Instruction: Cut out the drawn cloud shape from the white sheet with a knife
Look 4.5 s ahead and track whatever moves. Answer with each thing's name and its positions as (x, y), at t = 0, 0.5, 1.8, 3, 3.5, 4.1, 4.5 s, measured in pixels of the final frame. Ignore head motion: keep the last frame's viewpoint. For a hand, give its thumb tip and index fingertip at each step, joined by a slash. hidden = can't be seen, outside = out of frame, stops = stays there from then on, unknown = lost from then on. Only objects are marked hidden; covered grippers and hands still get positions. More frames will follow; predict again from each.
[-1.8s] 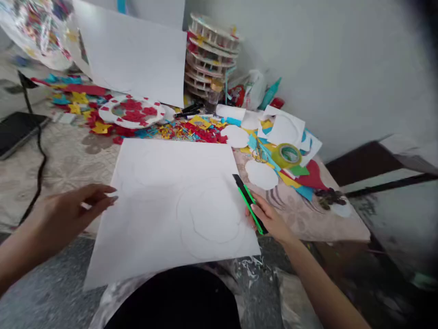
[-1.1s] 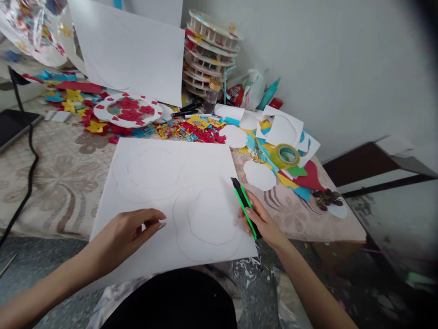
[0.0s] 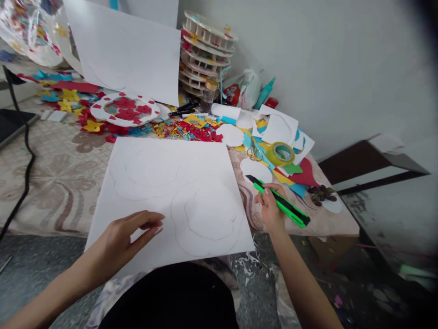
green utility knife: (279, 202) (244, 191) (257, 191) (248, 191) (248, 192) (261, 187) (258, 187)
left hand: (160, 228)/(164, 222) (179, 248)/(188, 243) (179, 266)/(199, 240) (123, 199)/(120, 182) (107, 225)/(97, 229) (97, 221)/(91, 228) (113, 211)/(110, 208)
right hand: (264, 189)/(264, 188) (234, 184)/(230, 179) (254, 184)/(241, 176) (233, 187)/(230, 180) (233, 188)/(229, 181) (245, 181)/(241, 173) (242, 183)/(237, 178)

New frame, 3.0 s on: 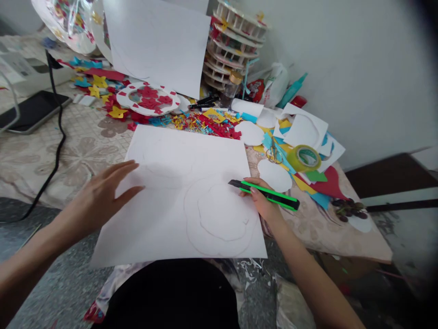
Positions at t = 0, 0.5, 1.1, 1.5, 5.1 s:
green utility knife: (266, 194) (265, 195) (281, 192) (278, 191) (275, 183)
large white sheet with two pencil clouds: (185, 192) (184, 190) (183, 191) (183, 190) outside
left hand: (139, 185)/(137, 168) (122, 209)/(113, 212) (113, 204)/(107, 210) (129, 196)/(126, 193) outside
right hand: (250, 187)/(246, 180) (250, 188)/(245, 181) (264, 182)/(261, 174) (261, 184)/(256, 178) unknown

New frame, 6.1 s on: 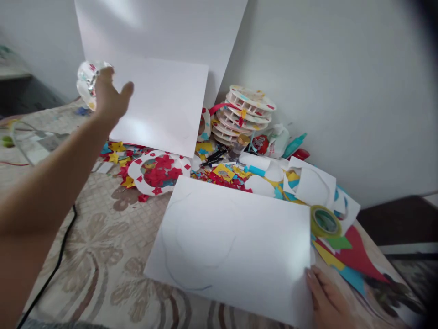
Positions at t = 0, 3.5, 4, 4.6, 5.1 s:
green utility knife: hidden (328, 310) (330, 310) (321, 290) (302, 261)
white sheet with blue cloud outline: (236, 245) (199, 271) (197, 272) (208, 284) (217, 298)
left hand: (134, 86)/(109, 71) (142, 258)/(137, 268) (142, 256)/(139, 263) (148, 267)/(156, 245) (157, 271)/(163, 249)
right hand: (305, 273)/(301, 269) (315, 291)/(331, 290) (320, 294)/(335, 286) (308, 274)/(316, 264) (297, 238)/(281, 226)

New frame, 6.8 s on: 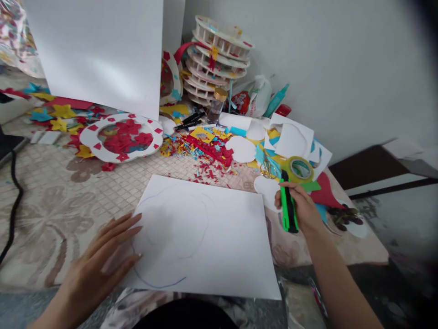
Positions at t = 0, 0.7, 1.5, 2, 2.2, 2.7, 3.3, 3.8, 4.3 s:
green utility knife: (288, 203) (274, 212) (259, 223) (259, 222) (259, 221) (260, 222) (260, 223) (259, 222) (271, 216)
white sheet with blue cloud outline: (204, 234) (204, 253) (201, 269) stops
left hand: (137, 257)/(144, 230) (154, 326)/(177, 295) (197, 171)/(204, 170) (181, 174)/(186, 171) (205, 184)/(208, 184) (213, 175)/(220, 174) (213, 173)/(212, 171) (229, 184)/(234, 181) (200, 178)/(205, 170)

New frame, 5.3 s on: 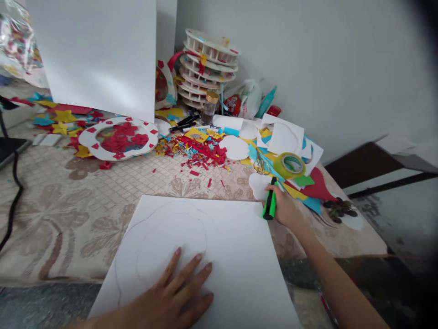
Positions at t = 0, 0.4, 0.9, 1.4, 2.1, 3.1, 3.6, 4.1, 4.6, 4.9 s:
green utility knife: (270, 200) (309, 200) (278, 160) (267, 171) (248, 192) (233, 189) (232, 191) (214, 177) (201, 171) (200, 168)
white sheet with blue cloud outline: (200, 263) (197, 266) (202, 256) (226, 231) (226, 237) (220, 248) (214, 249) (215, 246) (214, 236) (211, 234)
small white cloud cutout: (264, 186) (284, 178) (257, 151) stops
left hand: (171, 312)/(220, 305) (173, 326)/(211, 319) (195, 324)/(218, 303) (225, 289)/(235, 272) (196, 285)/(213, 266) (167, 257)/(190, 254) (159, 263)/(181, 249) (206, 261)/(222, 234) (208, 253)/(220, 234) (207, 254)/(219, 234)
right hand: (265, 201)/(265, 191) (300, 193)/(294, 190) (269, 155)/(269, 152) unknown

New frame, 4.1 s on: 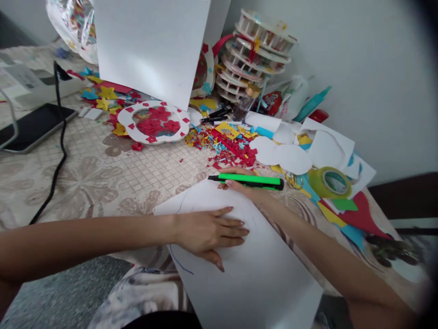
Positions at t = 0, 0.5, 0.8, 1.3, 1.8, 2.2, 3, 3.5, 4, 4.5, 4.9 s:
green utility knife: (248, 180) (233, 170) (232, 166) (231, 167) (232, 167) (232, 167) (230, 162) stops
white sheet with blue cloud outline: (236, 256) (236, 244) stops
left hand: (225, 270)/(246, 245) (229, 262)/(242, 244) (227, 263)/(241, 243) (235, 245)/(244, 228) (234, 244)/(241, 221) stops
right hand: (227, 182)/(221, 172) (215, 181)/(207, 174) (214, 178)/(208, 171) (216, 175)/(209, 169) (217, 179)/(208, 171) (217, 180)/(208, 173) (217, 175)/(208, 172) stops

